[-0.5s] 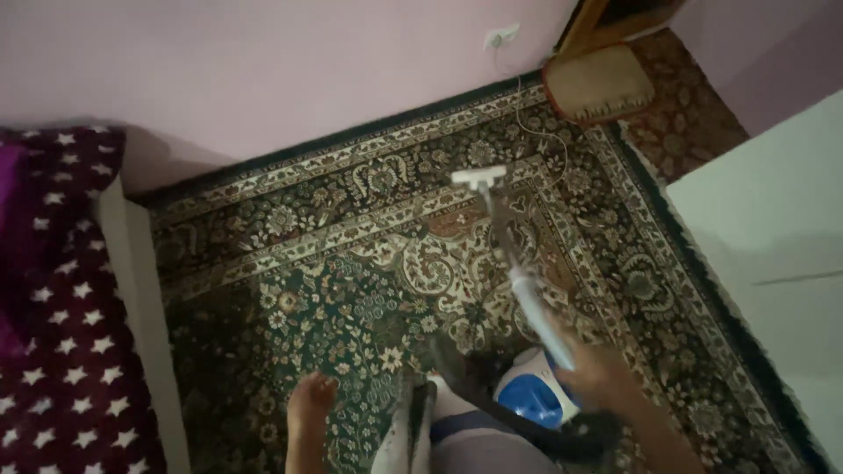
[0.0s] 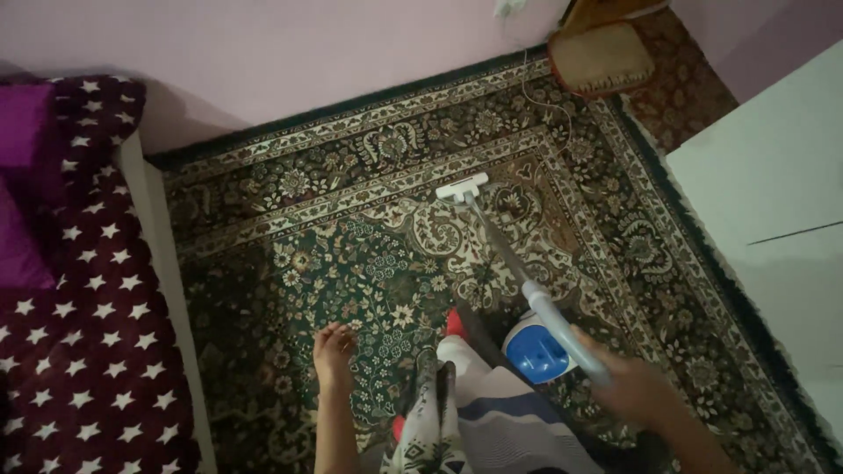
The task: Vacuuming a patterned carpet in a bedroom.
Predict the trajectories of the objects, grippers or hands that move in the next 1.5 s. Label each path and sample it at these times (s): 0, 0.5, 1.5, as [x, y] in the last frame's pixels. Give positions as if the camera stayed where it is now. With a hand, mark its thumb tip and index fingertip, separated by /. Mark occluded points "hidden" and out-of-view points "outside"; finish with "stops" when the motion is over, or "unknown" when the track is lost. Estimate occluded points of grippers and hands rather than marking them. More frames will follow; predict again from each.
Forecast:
vacuum wand with white floor nozzle: [523, 279] [489, 144] [512, 329]
left hand: [339, 328]/[335, 324] [347, 329]/[345, 327] [355, 347]/[356, 348]
right hand: [592, 385]/[581, 327] [527, 203]/[520, 157] [611, 442]/[580, 369]

